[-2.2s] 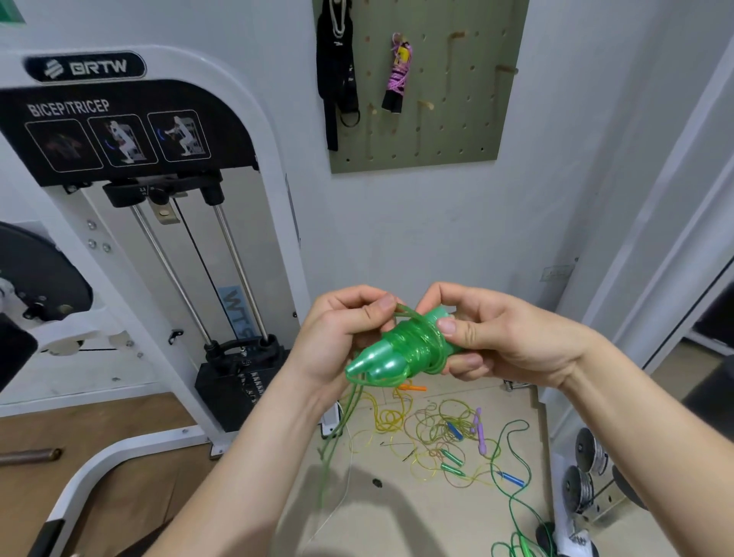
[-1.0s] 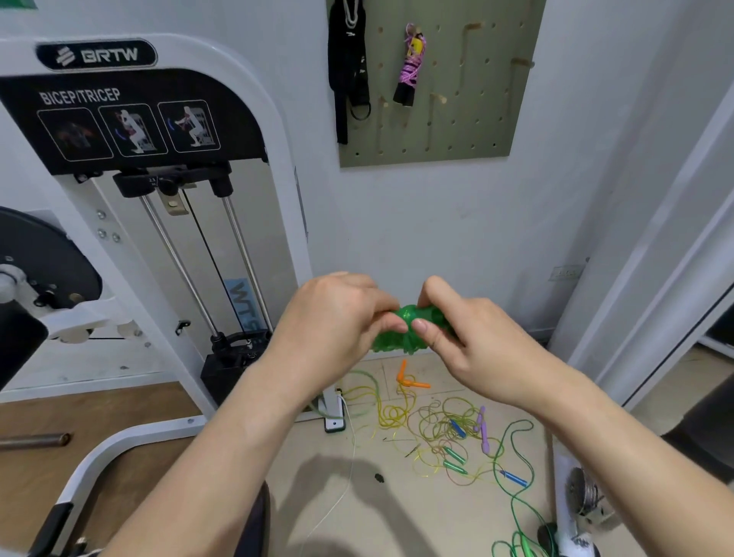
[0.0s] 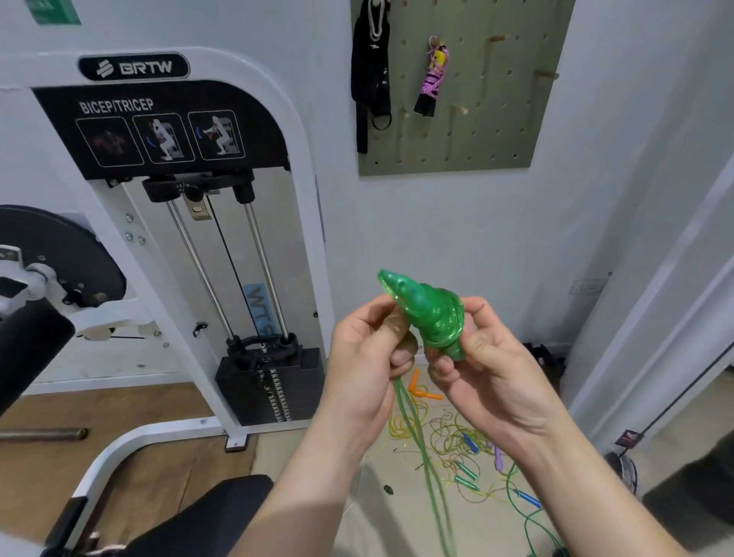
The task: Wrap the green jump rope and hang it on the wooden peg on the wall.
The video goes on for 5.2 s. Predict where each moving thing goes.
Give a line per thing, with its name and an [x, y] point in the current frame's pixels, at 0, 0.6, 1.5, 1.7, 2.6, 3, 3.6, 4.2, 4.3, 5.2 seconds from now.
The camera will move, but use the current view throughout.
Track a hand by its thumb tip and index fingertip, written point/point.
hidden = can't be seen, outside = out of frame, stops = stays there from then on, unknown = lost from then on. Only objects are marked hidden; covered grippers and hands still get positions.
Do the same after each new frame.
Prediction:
translucent green jump rope: [431, 312] [439, 318] [451, 376] [464, 376] [460, 343] [461, 351] [458, 338] [447, 358] [450, 356] [454, 355]
left hand: [419, 317]/[426, 307] [467, 354]/[462, 313] [474, 348]/[445, 344] [481, 337]/[482, 331] [449, 346]/[453, 328] [464, 368]/[439, 334] [435, 358]/[440, 347] [432, 331]/[426, 331] [430, 337]/[426, 335] [414, 363]/[400, 370]
right hand: [462, 330]/[451, 308] [462, 283]/[427, 305] [471, 330]/[484, 345] [486, 326]/[497, 339] [456, 350]/[447, 315] [464, 369]/[446, 335] [443, 352]/[441, 313] [409, 368]/[428, 350] [416, 362]/[432, 347] [446, 360]/[454, 339]

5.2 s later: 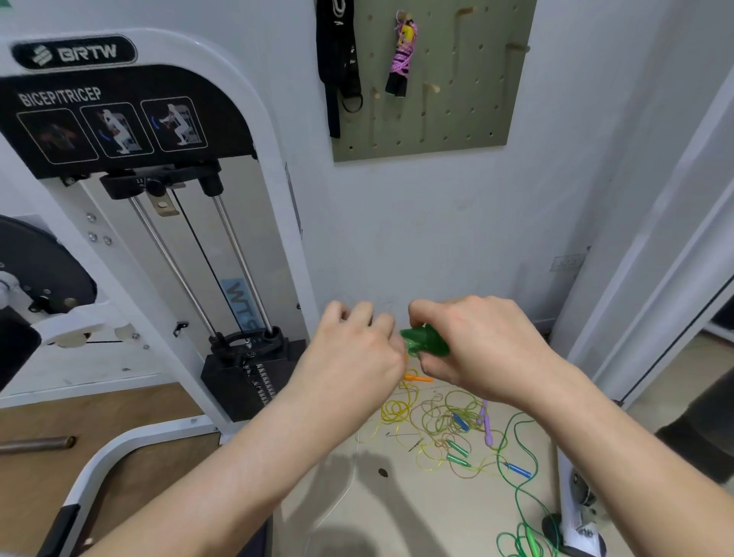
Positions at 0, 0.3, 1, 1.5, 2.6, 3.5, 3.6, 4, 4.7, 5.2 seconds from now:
translucent green jump rope: [423, 340] [417, 347] [432, 329] [428, 330] [430, 350] [449, 324] [453, 320] [471, 320] [459, 311] [506, 283]
left hand: [384, 351]/[370, 359] [401, 371]/[384, 366] [397, 315]/[394, 306] [391, 321]/[394, 314] [403, 327]/[401, 322] [413, 300]/[426, 306] [405, 313]/[428, 304] [398, 327]/[386, 336] [365, 233]/[359, 241] [480, 274]/[484, 272]
right hand: [416, 346]/[423, 324] [402, 351]/[409, 325] [404, 328]/[411, 317] [401, 328]/[409, 317] [400, 336]/[397, 323] [420, 316]/[419, 299] [428, 307]/[423, 292] [478, 297]/[439, 284] [442, 311]/[444, 290] [495, 297]/[506, 283]

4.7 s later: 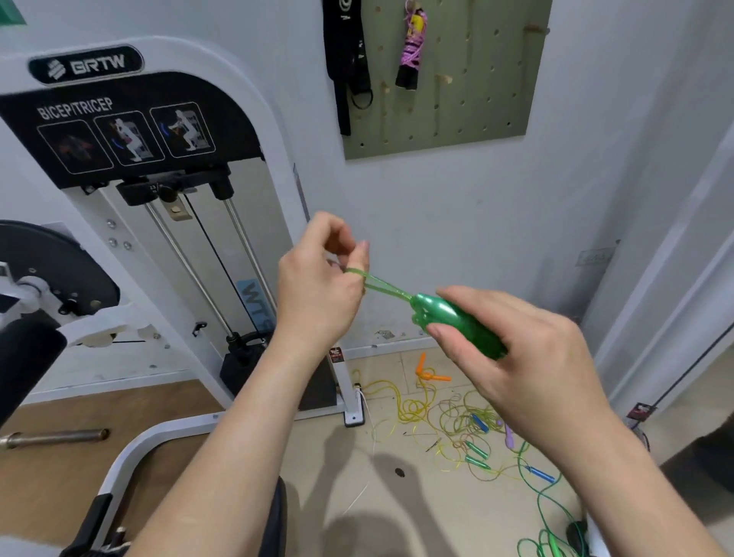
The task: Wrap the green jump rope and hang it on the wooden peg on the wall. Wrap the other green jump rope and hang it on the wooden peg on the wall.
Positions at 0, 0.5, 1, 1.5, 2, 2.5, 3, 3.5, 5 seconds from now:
translucent green jump rope: [456, 323] [529, 282] [539, 250] [438, 177] [383, 140] [395, 104] [387, 102] [386, 105] [396, 117]
left hand: [359, 240]/[351, 248] [484, 279]/[488, 278] [513, 217]/[513, 201] [418, 153]/[415, 144] [373, 133]/[376, 121] [386, 88]/[393, 83] [378, 88]/[384, 80] [379, 79]/[380, 79] [447, 238]/[459, 239]
right hand: [436, 323]/[440, 301] [502, 303]/[513, 288] [515, 237]/[503, 226] [433, 171]/[434, 170] [388, 131]/[390, 130] [395, 97]/[396, 100] [389, 100]/[389, 100] [387, 108]/[392, 104] [471, 238]/[467, 240]

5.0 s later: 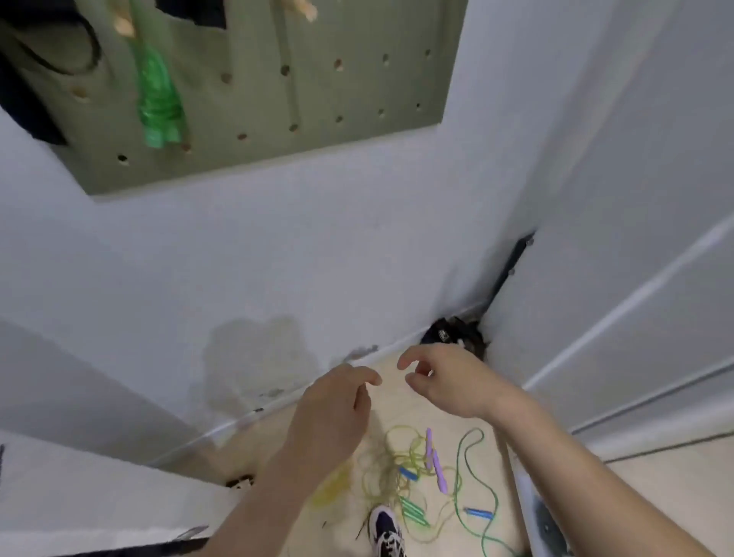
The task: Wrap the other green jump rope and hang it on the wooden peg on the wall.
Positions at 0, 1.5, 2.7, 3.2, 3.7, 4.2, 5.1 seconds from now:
green jump rope with lime handles: [476, 488] outside [510, 429] [558, 426] outside outside outside
left hand: [363, 384]/[386, 381] outside [544, 430]/[543, 442] outside outside unknown
right hand: [410, 377]/[398, 369] outside [588, 444]/[575, 440] outside outside unknown

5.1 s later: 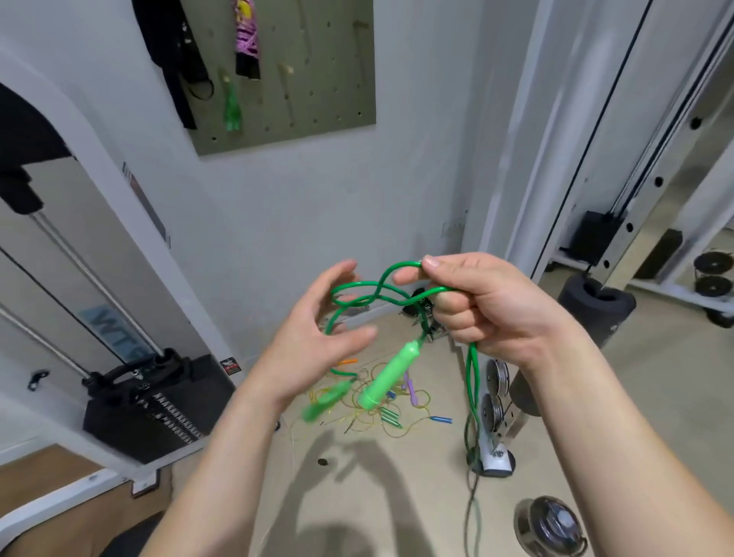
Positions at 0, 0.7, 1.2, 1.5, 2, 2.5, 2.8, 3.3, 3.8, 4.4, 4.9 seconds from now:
green jump rope with lime handles: [401, 299] [396, 266] [404, 311] [369, 306] [293, 396] [336, 370] [324, 382] [337, 395] [331, 332] [334, 319] [345, 272]
left hand: [381, 333]/[372, 279] [286, 341]/[271, 328] [399, 311]/[401, 333] [341, 354]/[330, 375] [287, 288]/[294, 316] [297, 302]/[324, 313] [300, 302]/[325, 329] [338, 322]/[343, 346] [298, 277]/[308, 335] [304, 242]/[340, 284] [297, 364]/[325, 346]
right hand: [425, 264]/[398, 282] [471, 218]/[448, 229] [424, 228]/[386, 237] [451, 195]/[428, 208] [368, 231]/[373, 228] [329, 360]/[318, 373] [309, 345]/[292, 334] [314, 363]/[299, 390] [320, 349]/[298, 346] [310, 347]/[312, 336] [358, 295]/[361, 276]

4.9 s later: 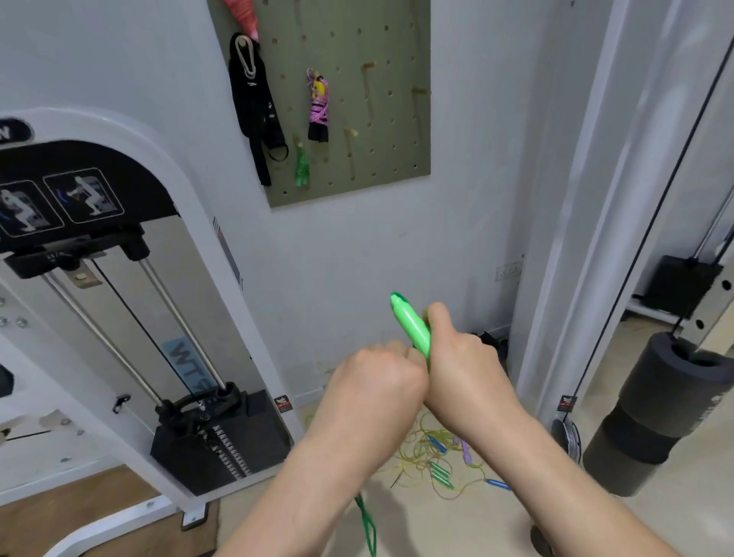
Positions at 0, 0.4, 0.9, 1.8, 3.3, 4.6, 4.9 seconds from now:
green jump rope with lime handles: [414, 328] [419, 366] [403, 400] [394, 311] [397, 366] [357, 342] [375, 355]
left hand: [366, 418]/[396, 403] [408, 377]/[406, 355] [415, 385]/[399, 378] [366, 357]/[371, 344] [393, 312]/[417, 362] [375, 371]/[357, 382] [385, 376]/[360, 378]
right hand: [425, 351]/[430, 333] [394, 379]/[401, 346] [402, 426]/[419, 387] [379, 332]/[396, 301] [391, 303]/[414, 327] [348, 305]/[377, 312] [351, 301]/[387, 316]

